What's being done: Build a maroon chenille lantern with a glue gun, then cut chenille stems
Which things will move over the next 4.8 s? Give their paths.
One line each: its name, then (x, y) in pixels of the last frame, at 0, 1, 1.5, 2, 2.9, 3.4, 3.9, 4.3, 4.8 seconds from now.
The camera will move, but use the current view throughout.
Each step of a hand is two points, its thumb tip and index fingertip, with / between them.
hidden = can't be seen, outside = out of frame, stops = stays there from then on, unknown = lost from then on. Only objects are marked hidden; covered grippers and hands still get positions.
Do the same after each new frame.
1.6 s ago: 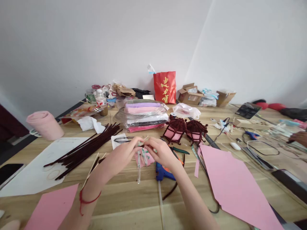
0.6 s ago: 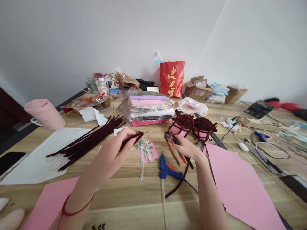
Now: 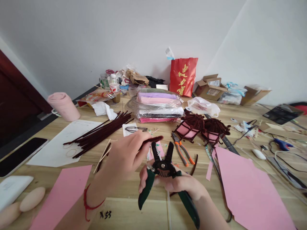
green-handled wire stripper: (164, 170) (172, 167) (176, 165) (178, 163) (180, 146) (184, 142) stops
maroon chenille stem: (152, 140) (165, 154) (167, 154) (165, 152) (149, 140) (156, 144) (159, 143) (159, 145) (159, 146)
maroon chenille stem: hidden hidden hidden hidden (148, 144) (156, 148) stops
left hand: (146, 142)/(152, 138) (153, 157)/(165, 153) (153, 159)/(166, 154) (154, 156)/(164, 152) (148, 142)/(147, 146) (153, 146)/(155, 151) (154, 146)/(155, 151) (154, 147)/(158, 150) (154, 146)/(154, 152)

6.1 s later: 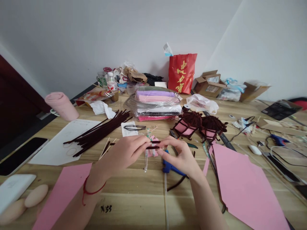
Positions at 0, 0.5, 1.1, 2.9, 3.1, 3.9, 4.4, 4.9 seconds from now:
maroon chenille stem: (154, 142) (152, 146) (150, 148) (128, 157) (128, 159) (161, 138) (156, 148) (155, 147)
maroon chenille stem: (152, 148) (154, 147) (154, 153) (129, 164) (131, 164) (138, 185) stops
left hand: (150, 145)/(149, 149) (149, 148)/(153, 147) (149, 149)/(152, 151) (109, 129)/(106, 129) (116, 128)/(114, 129) (151, 141)/(157, 139) (149, 136)/(142, 128) (152, 144)/(157, 135)
right hand: (159, 150)/(157, 150) (158, 148)/(158, 148) (157, 156)/(159, 156) (142, 157)/(141, 156) (142, 157)/(143, 155) (169, 137)/(167, 135) (166, 148)/(161, 150) (157, 154)/(158, 158)

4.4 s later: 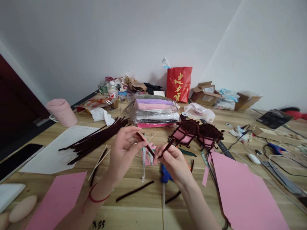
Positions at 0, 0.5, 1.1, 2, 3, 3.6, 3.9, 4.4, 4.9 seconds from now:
maroon chenille stem: (153, 154) (153, 153) (153, 165) (155, 170) (155, 165) (147, 160) (152, 160) (156, 161) (150, 154)
left hand: (148, 141)/(141, 134) (150, 149)/(155, 141) (154, 157)/(155, 151) (160, 162)/(158, 157) (154, 157)/(154, 162) (143, 145)/(144, 147) (146, 147)/(147, 148) (149, 148)/(150, 150) (143, 141)/(142, 141)
right hand: (163, 153)/(159, 156) (154, 160)/(156, 164) (156, 161)/(150, 156) (154, 166)/(153, 180) (156, 163)/(147, 168) (146, 169)/(148, 176) (144, 169)/(146, 156) (152, 166)/(149, 154) (151, 161)/(152, 166)

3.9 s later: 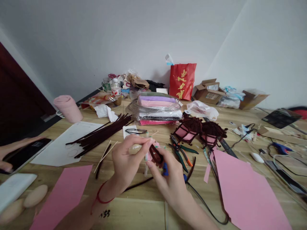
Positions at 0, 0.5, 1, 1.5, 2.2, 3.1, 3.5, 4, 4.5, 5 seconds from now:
maroon chenille stem: (155, 154) (159, 155) (154, 149) (145, 142) (146, 147) (146, 148) (151, 140) (148, 142) (147, 136) (144, 134)
left hand: (151, 141)/(151, 143) (153, 143)/(154, 144) (147, 136)/(146, 136) (138, 127)/(137, 128) (142, 131)/(141, 134) (143, 131)/(143, 133) (151, 139)/(146, 128) (154, 142)/(153, 141) (149, 134)/(148, 135) (144, 132)/(141, 132)
right hand: (148, 162)/(150, 150) (156, 160)/(153, 149) (155, 156)/(155, 161) (156, 149)/(150, 153) (152, 157)/(151, 162) (150, 160)/(148, 160) (157, 148)/(155, 149) (156, 147)/(154, 147) (166, 141)/(168, 137) (178, 151)/(180, 147)

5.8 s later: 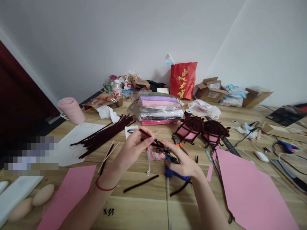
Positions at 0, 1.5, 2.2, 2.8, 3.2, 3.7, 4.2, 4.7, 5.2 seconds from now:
green-handled wire stripper: (166, 149) (161, 156) (179, 152) (176, 153) stops
maroon chenille stem: hidden (140, 143) (129, 150) (70, 163) (102, 158) (101, 151) (78, 147) (82, 147) (71, 150)
short maroon chenille piece: hidden hidden (125, 162) hidden (89, 173) (89, 165) (74, 164) (79, 163) hidden
left hand: (156, 138)/(152, 138) (153, 137)/(149, 139) (138, 145)/(136, 146) (117, 141)/(116, 141) (131, 148)/(130, 151) (132, 145)/(133, 146) (129, 135)/(129, 135) stops
right hand: (171, 165)/(155, 147) (166, 170)/(154, 158) (175, 157)/(181, 148) (125, 184)/(124, 186) (124, 161)/(121, 163) (128, 162)/(129, 160) (131, 157)/(134, 160) (131, 158)/(133, 161) (132, 159)/(133, 160)

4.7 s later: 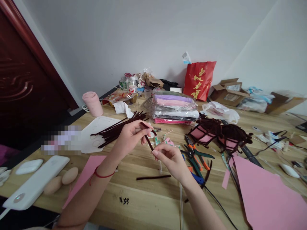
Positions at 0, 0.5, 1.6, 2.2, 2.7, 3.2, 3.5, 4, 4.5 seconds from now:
maroon chenille stem: (149, 128) (149, 129) (151, 137) (141, 151) (143, 156) (143, 156) (143, 156) (143, 156) hidden
maroon chenille stem: (154, 178) (154, 178) (154, 178) (146, 180) (159, 150) (160, 148) (158, 138) (169, 154) (167, 150)
short maroon chenille piece: (149, 142) (149, 144) (152, 151) (132, 161) (143, 165) stops
left hand: (153, 129)/(151, 129) (154, 129)/(151, 130) (158, 137)/(154, 139) (139, 156)/(137, 154) (147, 151)/(151, 136) (158, 166)/(166, 134) (156, 139)/(154, 138) (163, 148)/(161, 146) (163, 149)/(165, 133)
right hand: (152, 151)/(153, 154) (155, 152)/(154, 154) (160, 151)/(156, 152) (151, 181)/(146, 181) (160, 145)/(160, 145) (163, 145)/(164, 147) (163, 152)/(165, 145) (177, 148)/(170, 147) (167, 156)/(172, 159)

